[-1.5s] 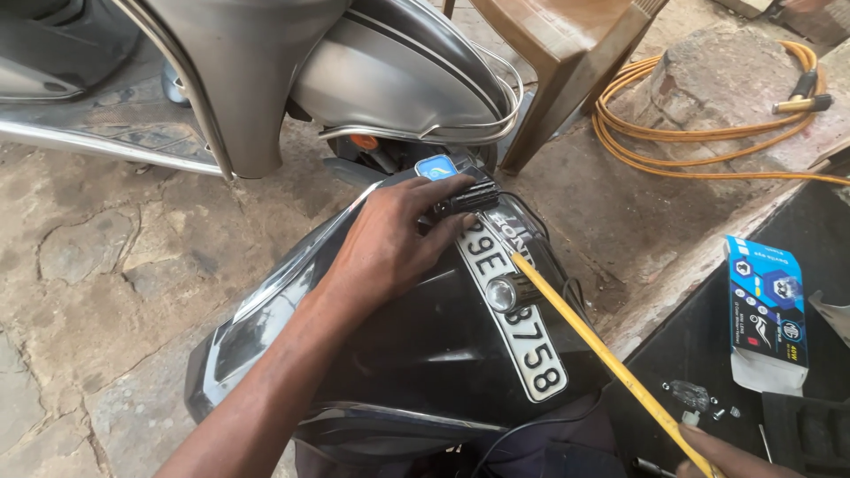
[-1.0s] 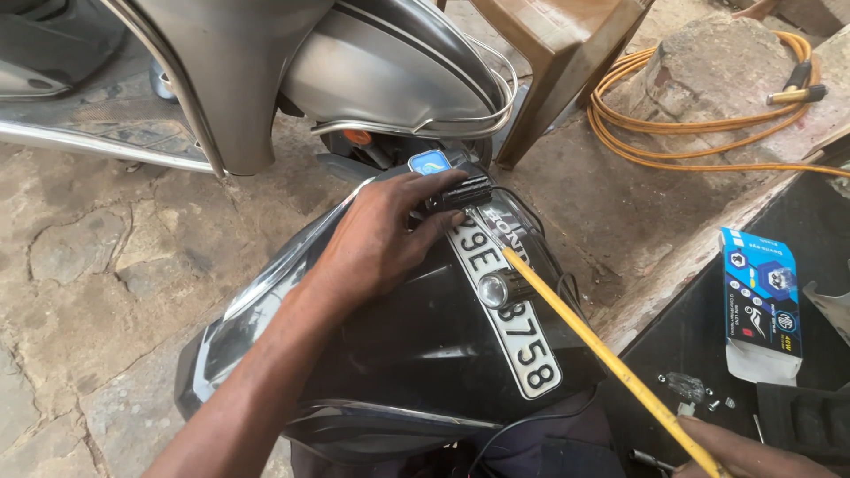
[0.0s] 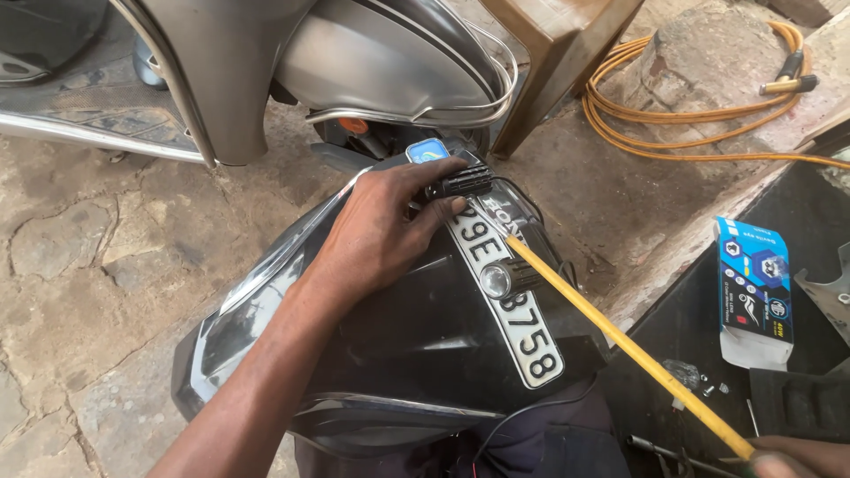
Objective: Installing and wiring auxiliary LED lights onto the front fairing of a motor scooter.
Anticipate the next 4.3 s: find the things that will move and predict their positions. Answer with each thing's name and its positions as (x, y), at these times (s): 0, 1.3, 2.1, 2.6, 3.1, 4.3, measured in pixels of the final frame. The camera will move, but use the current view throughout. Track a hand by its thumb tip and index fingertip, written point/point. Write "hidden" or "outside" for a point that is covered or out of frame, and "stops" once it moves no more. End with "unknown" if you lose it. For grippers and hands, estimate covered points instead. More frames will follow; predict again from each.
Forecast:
long yellow screwdriver with green handle: hidden (627, 347) (638, 337) (644, 332) (645, 336) (634, 333)
black Honda scooter fairing with number plate: (414, 321) (426, 321) (428, 316) stops
left hand: (461, 203)/(465, 160) (468, 215)/(464, 157) (464, 205)/(469, 150) (453, 199)/(471, 153) (436, 190)/(480, 152) (471, 206)/(473, 159)

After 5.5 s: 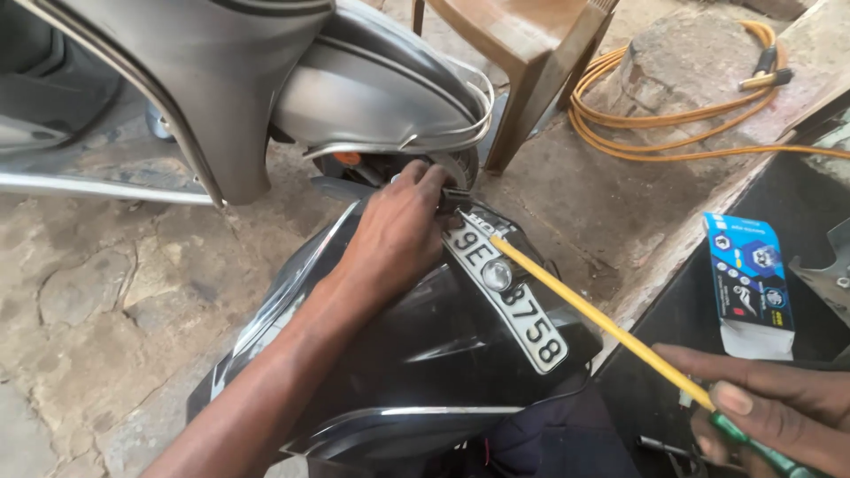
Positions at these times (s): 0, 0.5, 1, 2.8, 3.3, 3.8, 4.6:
long yellow screwdriver with green handle: (616, 332) (596, 409) (584, 454) hidden hidden (529, 329) (652, 278)
black Honda scooter fairing with number plate: (418, 321) (436, 346) (424, 352) (545, 204) (510, 221) (505, 227) (511, 283)
black finned LED light with wire: (453, 199) (453, 207) (453, 207) (543, 160) (494, 180) (493, 182) (468, 194)
black finned LED light with wire: (501, 275) (497, 300) (497, 288) (387, 205) stops
left hand: (447, 222)/(444, 187) (499, 331)/(548, 282) (512, 317)/(534, 273) (548, 145)/(539, 167) (482, 162)/(484, 199) (489, 170)/(454, 197) (520, 209)/(526, 180)

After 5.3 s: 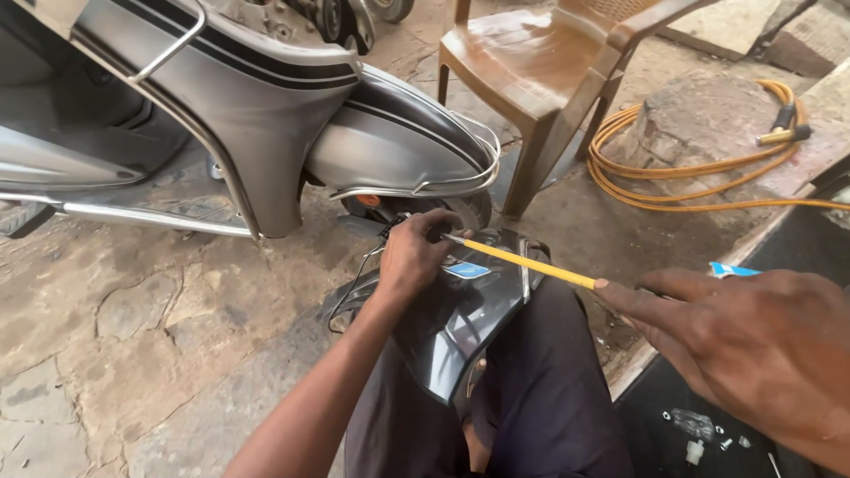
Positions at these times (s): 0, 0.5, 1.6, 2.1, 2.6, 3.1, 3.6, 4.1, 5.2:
long yellow screwdriver with green handle: (545, 268) (544, 275) (556, 256) (564, 265) (560, 269) (562, 282) (561, 293) (559, 317) (618, 403)
black Honda scooter fairing with number plate: (454, 303) (454, 305) (454, 301) (457, 304) (452, 311) (452, 315) (450, 320) (449, 327) (460, 317)
black finned LED light with wire: (440, 231) (439, 235) (440, 228) (439, 230) (437, 235) (437, 238) (436, 238) (434, 242) (436, 267)
left hand: (470, 239)/(457, 223) (464, 242)/(455, 221) (459, 246)/(447, 209) (460, 247)/(440, 215) (464, 256)/(435, 220) (457, 257)/(437, 225) (449, 257)/(438, 234) (449, 255)/(440, 236) (452, 284)/(377, 212)
right hand: (646, 334)/(610, 285) (657, 339)/(609, 286) (657, 294)/(659, 263) (647, 304)/(661, 251) (663, 310)/(671, 269) (657, 315)/(682, 321) (656, 353)/(631, 304) (671, 392)/(609, 343) unknown

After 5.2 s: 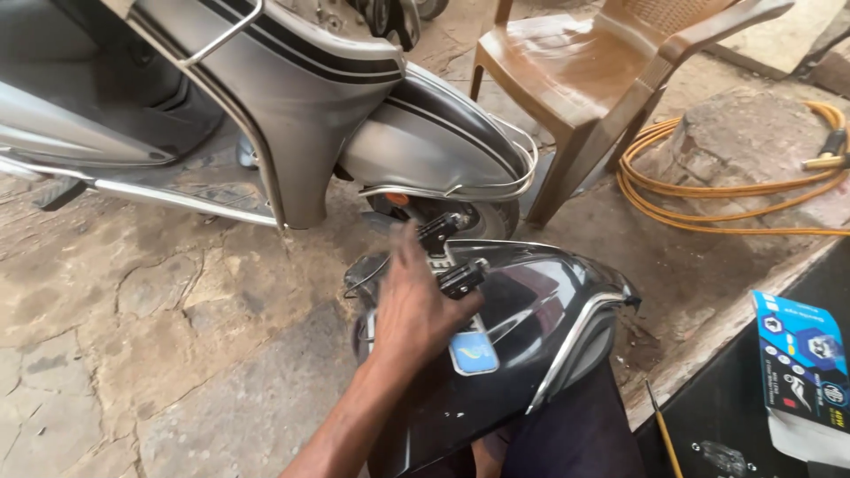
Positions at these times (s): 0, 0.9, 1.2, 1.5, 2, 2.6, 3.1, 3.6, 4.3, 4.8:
black Honda scooter fairing with number plate: (485, 332) (481, 331) (475, 332) (486, 320) (483, 316) (501, 310) (511, 314) (520, 317) (528, 319) (528, 318)
black finned LED light with wire: (462, 279) (445, 282) (439, 286) (434, 277) (522, 281) (565, 270) (574, 295) (566, 283) (565, 255) (569, 264)
black finned LED light with wire: (442, 228) (452, 222) (453, 221) (454, 220) (455, 217) (490, 235) (486, 258) (487, 241) (484, 236) (492, 238)
left hand: (478, 297)/(404, 217) (466, 207)/(446, 244) (453, 200)/(443, 238) (437, 194)/(440, 230) (476, 214)/(467, 222) (510, 236)/(478, 259) (509, 257)/(487, 240) (513, 230)/(494, 250) (532, 294)/(523, 274) (520, 299)/(523, 234)

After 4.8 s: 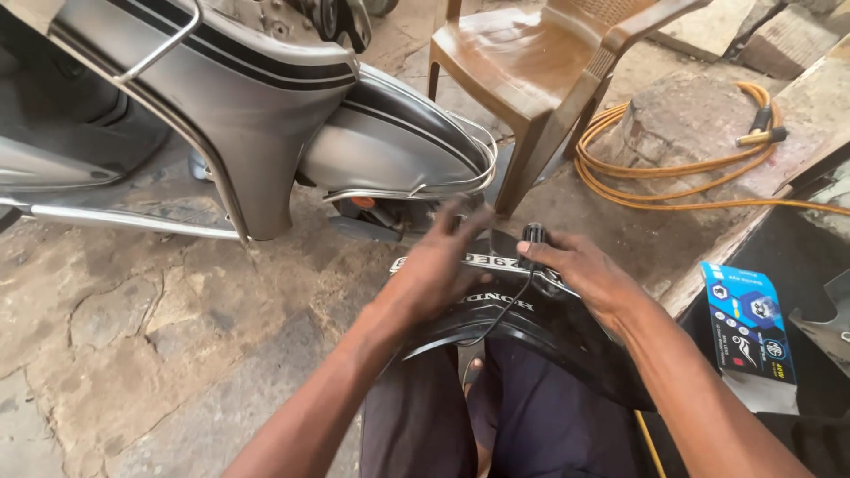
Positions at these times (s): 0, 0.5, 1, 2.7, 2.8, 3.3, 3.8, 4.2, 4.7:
black Honda scooter fairing with number plate: (498, 295) (487, 285) (494, 287) (547, 314) (545, 315) (495, 337) (490, 347) (493, 354) (475, 352)
black finned LED light with wire: (534, 239) (538, 371) stops
black finned LED light with wire: (458, 219) (480, 284) stops
left hand: (489, 277)/(489, 213) (447, 270)/(438, 232) (383, 276)/(372, 258) unknown
right hand: (521, 248)/(518, 252) (545, 260)/(547, 264) (552, 285)/(557, 259) (578, 386)/(548, 366) (575, 394)/(542, 378) (642, 467)/(592, 418) outside/(519, 472) outside/(490, 475) (417, 475)/(410, 428)

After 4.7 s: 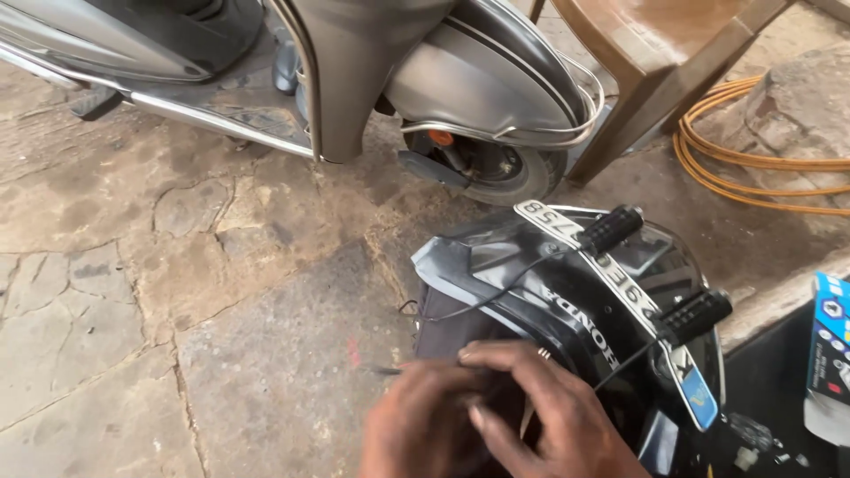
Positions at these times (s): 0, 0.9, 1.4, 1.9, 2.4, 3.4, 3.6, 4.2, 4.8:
black Honda scooter fairing with number plate: (591, 305) (591, 305) (591, 305) (591, 305) (591, 305) (591, 305) (591, 305) (569, 300) (557, 303)
left hand: (474, 407)/(476, 384) (595, 345)/(607, 336) (607, 290)/(627, 310) (634, 308)/(641, 309) (617, 325)/(623, 329) (558, 298)/(552, 294) (541, 364)/(549, 356) (577, 340)/(594, 340) (588, 330)/(599, 328)
right hand: (479, 406)/(477, 363) (637, 395)/(653, 341) (672, 354)/(661, 332) (678, 354)/(667, 333) (670, 340)/(672, 317) (656, 325)/(643, 296) (630, 320)/(630, 297) (633, 323)/(631, 300) (643, 352)/(623, 311)

